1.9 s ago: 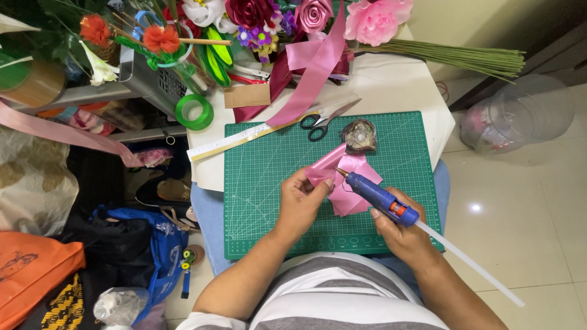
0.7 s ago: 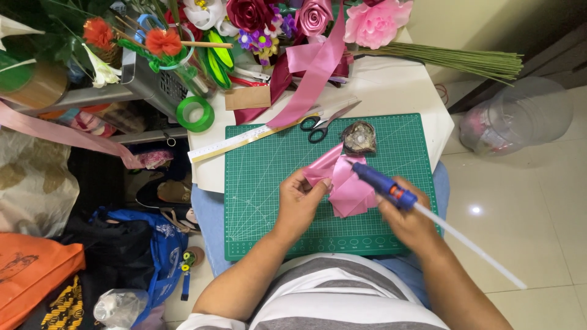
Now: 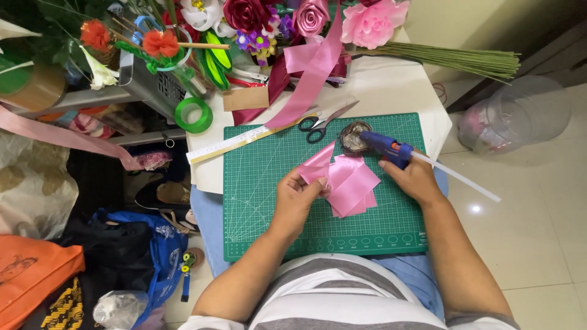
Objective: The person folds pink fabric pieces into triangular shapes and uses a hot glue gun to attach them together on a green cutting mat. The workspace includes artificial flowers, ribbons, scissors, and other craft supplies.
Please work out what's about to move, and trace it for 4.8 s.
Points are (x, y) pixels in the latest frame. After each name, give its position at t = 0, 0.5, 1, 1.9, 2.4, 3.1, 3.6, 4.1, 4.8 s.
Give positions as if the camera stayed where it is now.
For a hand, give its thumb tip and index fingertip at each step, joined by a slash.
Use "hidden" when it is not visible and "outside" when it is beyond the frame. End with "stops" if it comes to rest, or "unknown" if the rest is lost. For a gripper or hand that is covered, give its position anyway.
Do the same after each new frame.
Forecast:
pink satin ribbon piece: (317, 165) (322, 169) (335, 185) (331, 192) (330, 195) (331, 195) (331, 195) (326, 192) (331, 196)
left hand: (325, 181)/(323, 175) (330, 184)/(327, 179) (341, 201)/(337, 183) (334, 195)/(331, 174) (334, 194)/(329, 173) (332, 192)/(326, 172) (330, 190)/(324, 172) (328, 185)/(317, 164) (335, 191)/(322, 165)
right hand: (382, 167)/(391, 156) (386, 191)/(394, 184) (350, 171)/(356, 147) (341, 183)/(349, 165) (343, 190)/(340, 186) (340, 194)/(335, 190) (344, 195)/(333, 189) (353, 192)/(351, 177) (330, 197)/(333, 199)

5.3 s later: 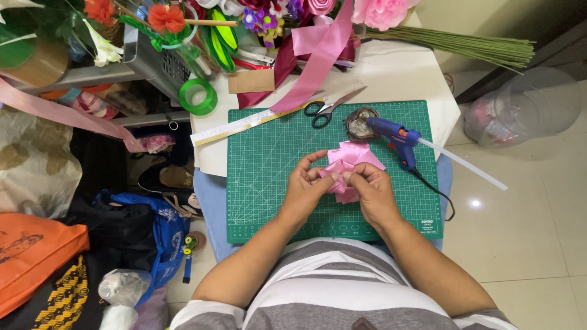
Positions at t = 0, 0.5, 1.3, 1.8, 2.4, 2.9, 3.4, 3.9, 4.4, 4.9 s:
blue hot glue gun: (393, 132) (393, 132) (393, 132) (393, 132) (393, 132) (393, 132) (398, 174) (381, 188) (381, 188) (387, 186)
pink satin ribbon piece: (336, 174) (329, 175) (269, 133) stops
pink satin ribbon piece: hidden hidden (359, 174) (352, 189) (339, 190) (322, 168) (303, 148) (305, 150) stops
left hand: (338, 176)/(327, 152) (328, 172)/(317, 150) (266, 121)/(265, 118) (326, 170)/(344, 196) (336, 180)/(338, 187) (324, 171)/(318, 167) (309, 153)/(297, 147) stops
right hand: (338, 175)/(344, 179) (338, 181)/(343, 167) (342, 196)/(349, 182) (349, 205)/(351, 201) (357, 216)/(356, 211) (385, 155)/(401, 141) (388, 184)/(386, 180) (375, 194)/(380, 196) (375, 193)/(380, 197) (383, 192)/(387, 194)

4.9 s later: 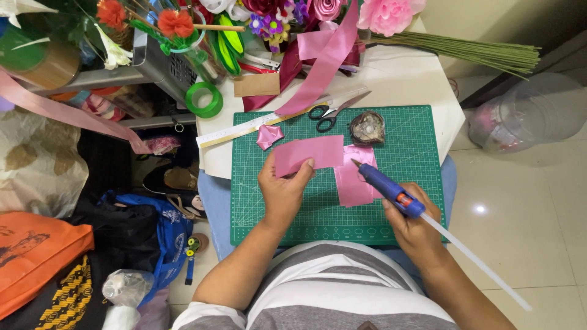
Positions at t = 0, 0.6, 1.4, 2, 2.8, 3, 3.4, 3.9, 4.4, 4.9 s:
blue hot glue gun: (391, 190) (365, 206) (363, 199) (362, 197) (362, 196) (362, 196) (362, 196) (372, 186) (393, 134) (393, 133)
pink satin ribbon piece: (309, 155) (336, 173) (331, 170) (333, 171) (334, 171) (334, 171) (334, 171) (333, 179) (321, 167) (321, 166)
left hand: (314, 161)/(299, 150) (329, 175)/(331, 167) (330, 180)/(323, 186) (332, 182)/(324, 190) (332, 184)/(324, 193) (331, 186)/(324, 193) (332, 185)/(324, 193) (328, 184)/(321, 188) (317, 169)/(316, 168) (316, 169)/(316, 168)
right hand: (386, 196)/(390, 197) (361, 217)/(362, 210) (355, 207)/(360, 204) (357, 204)/(363, 205) (357, 204)/(364, 206) (358, 203)/(365, 207) (357, 204)/(364, 206) (367, 194)/(373, 194) (386, 146)/(398, 145) (402, 177)/(414, 172)

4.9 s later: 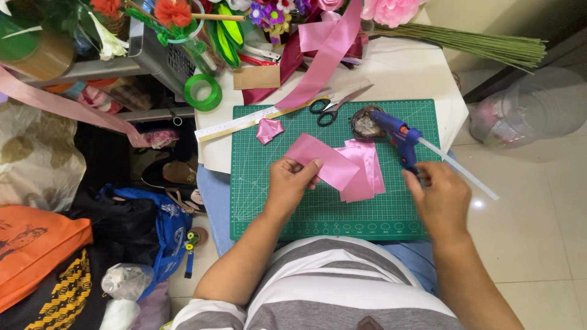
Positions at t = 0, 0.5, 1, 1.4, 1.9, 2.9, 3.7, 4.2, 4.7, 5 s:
pink satin ribbon piece: (323, 161) (329, 166) (329, 166) (331, 166) (330, 167) (337, 172) (345, 182) (344, 183) (336, 191) (335, 192)
left hand: (318, 164)/(318, 163) (331, 174)/(331, 172) (338, 174)/(339, 167) (339, 174)/(339, 167) (341, 175)/(334, 167) (346, 184)/(331, 154) (338, 194)/(330, 158) (338, 187)/(333, 155) (332, 189)/(329, 155) (332, 190)/(328, 155)
right hand: (405, 173)/(417, 168) (351, 184)/(352, 177) (349, 175)/(356, 176) (347, 175)/(355, 177) (344, 178)/(353, 174) (349, 175)/(348, 175) (348, 174)/(351, 158) (353, 171)/(356, 159) (354, 185)/(342, 185) (354, 185)/(342, 188)

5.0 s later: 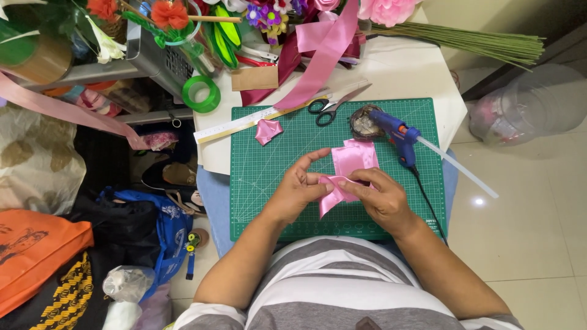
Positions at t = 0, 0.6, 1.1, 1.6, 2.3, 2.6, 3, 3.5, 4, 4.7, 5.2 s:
blue hot glue gun: (394, 126) (394, 126) (394, 126) (394, 126) (394, 126) (394, 126) (394, 128) (379, 177) (370, 185) stops
pink satin ribbon piece: (334, 191) (334, 191) (333, 184) (334, 184) (339, 183) (334, 172) (326, 166) (316, 155) stops
left hand: (330, 189)/(327, 154) (336, 186)/(330, 152) (329, 178)/(316, 148) (332, 178)/(317, 148) (331, 191)/(318, 153) (328, 182)/(309, 146) (324, 176)/(305, 144) (312, 170)/(288, 139) (315, 170)/(288, 136) stops
right hand: (352, 184)/(340, 187) (350, 186)/(339, 185) (358, 180)/(352, 166) (337, 188)/(335, 182) (348, 184)/(352, 186) (378, 173)/(391, 180) (389, 149)/(403, 135) (374, 188)/(374, 195) (370, 196)/(372, 196) stops

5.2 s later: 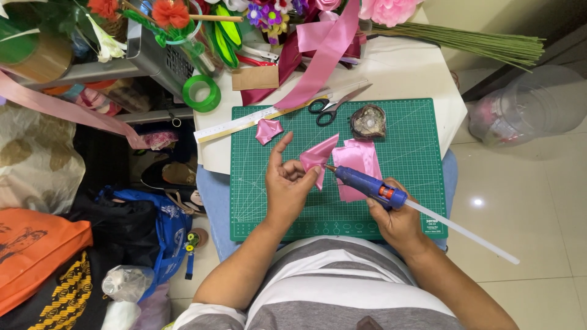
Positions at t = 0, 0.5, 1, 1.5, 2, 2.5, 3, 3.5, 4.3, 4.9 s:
blue hot glue gun: (371, 186) (370, 186) (380, 183) (378, 183) (378, 183) (386, 167) (398, 128) stops
pink satin ribbon piece: (318, 157) (318, 156) (317, 157) (321, 160) (321, 160) (319, 159) (314, 156) (315, 156) (329, 162) (329, 163)
left hand: (318, 171)/(290, 137) (317, 171)/(290, 137) (316, 171)/(289, 137) (320, 173)/(295, 139) (320, 174)/(295, 138) (318, 172)/(292, 138) (315, 167)/(294, 141) (316, 166)/(295, 142) (329, 174)/(307, 149) (330, 178)/(304, 148)
right hand: (370, 196)/(375, 199) (369, 196)/(374, 200) (378, 193)/(381, 196) (376, 190)/(381, 197) (376, 193)/(382, 200) (383, 179)/(393, 177) (393, 148)/(402, 141) (408, 162)/(423, 167) (336, 185)/(337, 182) (337, 177)/(339, 177)

